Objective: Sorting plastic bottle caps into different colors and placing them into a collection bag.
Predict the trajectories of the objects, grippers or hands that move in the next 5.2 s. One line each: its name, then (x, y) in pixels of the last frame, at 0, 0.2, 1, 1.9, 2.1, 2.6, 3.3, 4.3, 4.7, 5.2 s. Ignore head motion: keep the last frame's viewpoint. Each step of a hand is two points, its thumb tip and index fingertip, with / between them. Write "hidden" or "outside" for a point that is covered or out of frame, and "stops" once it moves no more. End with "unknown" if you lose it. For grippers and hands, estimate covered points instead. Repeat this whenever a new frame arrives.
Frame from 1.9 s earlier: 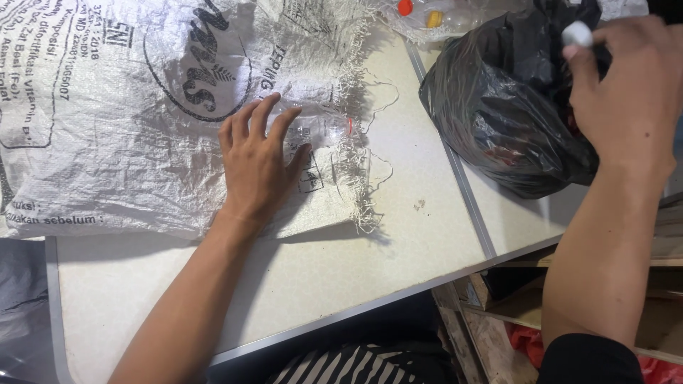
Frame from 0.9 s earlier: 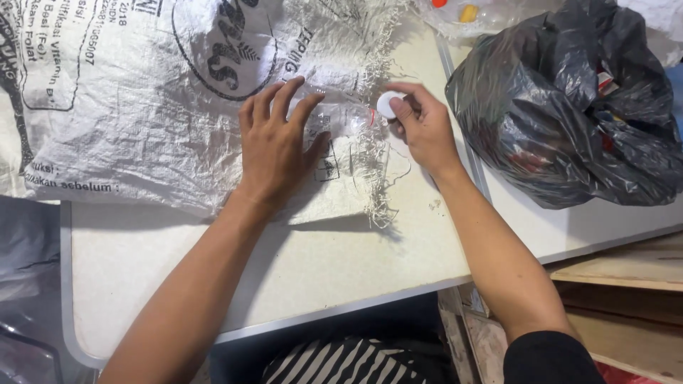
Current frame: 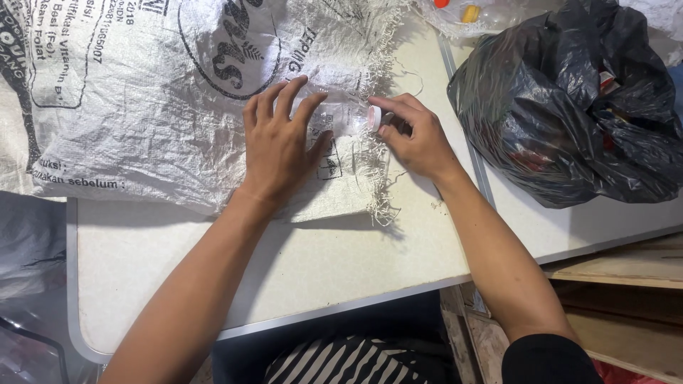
white bottle cap: (374, 118) (374, 118) (375, 117) (373, 119) (372, 119) (376, 119) (387, 119) (528, 79) (573, 76) (610, 117)
right hand: (383, 133)/(371, 100) (383, 132)/(371, 100) (386, 117)/(377, 100) (384, 125)/(375, 103) (383, 126)/(374, 103) (381, 131)/(373, 102) (374, 135)/(384, 105) (526, 89)/(527, 60) (568, 73)/(575, 64) (603, 129)/(616, 105)

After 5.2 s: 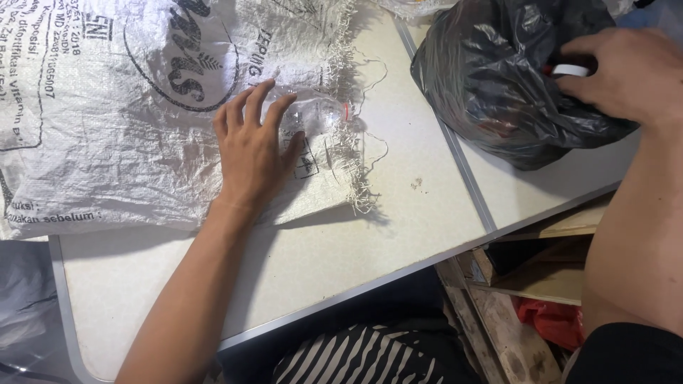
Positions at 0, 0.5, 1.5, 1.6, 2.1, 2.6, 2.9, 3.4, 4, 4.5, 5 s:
white bottle cap: (570, 70) hidden hidden hidden hidden hidden (547, 56) stops
blue bottle cap: hidden hidden hidden hidden (561, 19) (482, 45) (371, 88) (348, 111) (347, 123) (350, 113) (347, 121)
right hand: (568, 84)/(576, 58) (521, 65)/(521, 34) (550, 41)/(557, 13) (546, 49)/(546, 19) (569, 26)/(581, 12) (456, 62)/(470, 41) (361, 100)/(365, 80) (345, 123)/(342, 106) (339, 114)/(344, 111) (343, 127)/(344, 107) (341, 116)/(345, 106)

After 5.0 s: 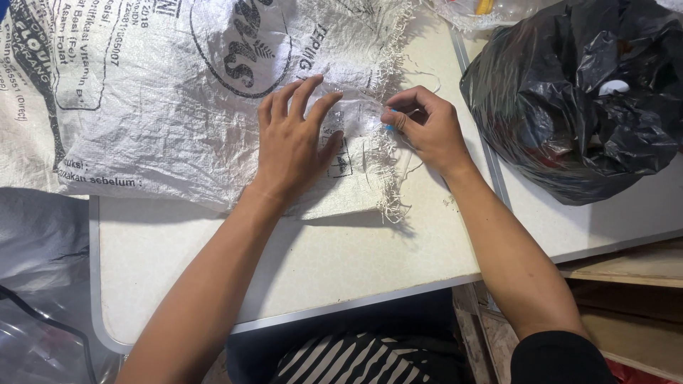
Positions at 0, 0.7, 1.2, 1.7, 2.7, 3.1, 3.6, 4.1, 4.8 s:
right hand: (384, 117)/(389, 107) (380, 116)/(388, 108) (380, 118)/(389, 109) (382, 132)/(387, 112) (385, 129)/(383, 110) (385, 121)/(391, 112) (382, 114)/(389, 110) (374, 132)/(389, 115) (379, 126)/(388, 117)

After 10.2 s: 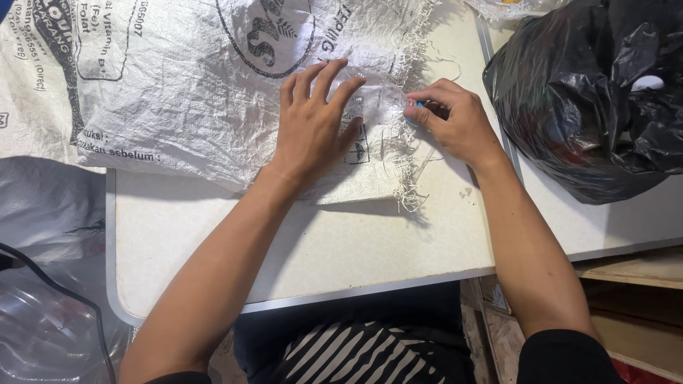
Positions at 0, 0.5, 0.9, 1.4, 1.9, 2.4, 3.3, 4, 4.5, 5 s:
blue bottle cap: (418, 106) (414, 102) (415, 104) (414, 113) (421, 136) stops

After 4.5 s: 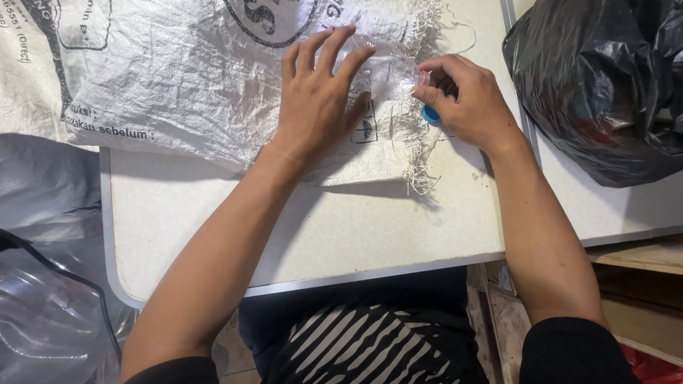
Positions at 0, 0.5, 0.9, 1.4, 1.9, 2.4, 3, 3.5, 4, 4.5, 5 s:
black bottle cap: hidden hidden hidden hidden hidden hidden hidden hidden outside (469, 27) (467, 61)
clear plastic bottle with red neck ring: (370, 74) (371, 73) (372, 71) (375, 66) (391, 45) (398, 42) (395, 43) (396, 39) (394, 35) (388, 44) (393, 58)
left hand: (365, 97)/(368, 50) (366, 97)/(369, 49) (367, 96)/(370, 48) (368, 93)/(369, 42) (366, 74)/(365, 35) (362, 75)/(364, 41) (362, 74)/(360, 43) (362, 72)/(361, 39) (361, 70)/(357, 37) (353, 69)/(352, 36) (357, 72)/(360, 43)
right hand: (413, 93)/(422, 69) (414, 93)/(422, 69) (422, 80)/(424, 68) (424, 80)/(432, 62) (488, 49)/(491, 32) outside (670, 85)/outside outside (551, 17)/outside (466, 47)/(463, 15) (475, 29)/(473, 92)

